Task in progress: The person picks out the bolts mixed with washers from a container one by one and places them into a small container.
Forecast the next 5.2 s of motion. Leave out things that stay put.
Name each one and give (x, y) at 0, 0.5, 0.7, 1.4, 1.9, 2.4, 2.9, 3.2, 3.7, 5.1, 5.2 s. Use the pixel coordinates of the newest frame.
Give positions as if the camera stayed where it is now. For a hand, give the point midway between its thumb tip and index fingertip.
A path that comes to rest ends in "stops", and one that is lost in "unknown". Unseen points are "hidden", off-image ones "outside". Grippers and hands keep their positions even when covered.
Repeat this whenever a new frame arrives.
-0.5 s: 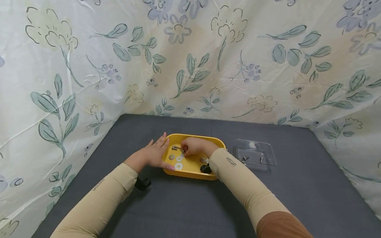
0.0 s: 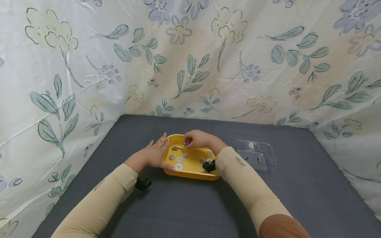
small metal bolt: (185, 144) (191, 142) (191, 141) (201, 140) (214, 140) (228, 139) (241, 138) (248, 138) (255, 139) (239, 156) (239, 156)
right hand: (186, 147) (192, 145) (192, 145) (202, 143) (215, 142) (229, 141) (242, 140) (249, 140) (257, 140) (261, 141) (260, 141)

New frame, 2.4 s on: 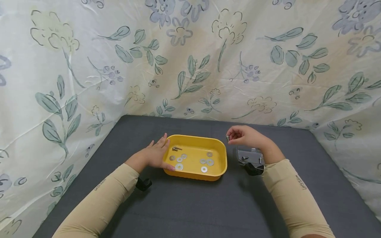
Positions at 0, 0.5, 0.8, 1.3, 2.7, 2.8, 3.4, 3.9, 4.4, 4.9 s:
small metal bolt: (228, 138) (241, 137) (248, 137) (255, 138) (240, 155) stops
right hand: (229, 141) (243, 140) (249, 139) (257, 140) (261, 141) (261, 141) (254, 136) (237, 138) (215, 134) (195, 142)

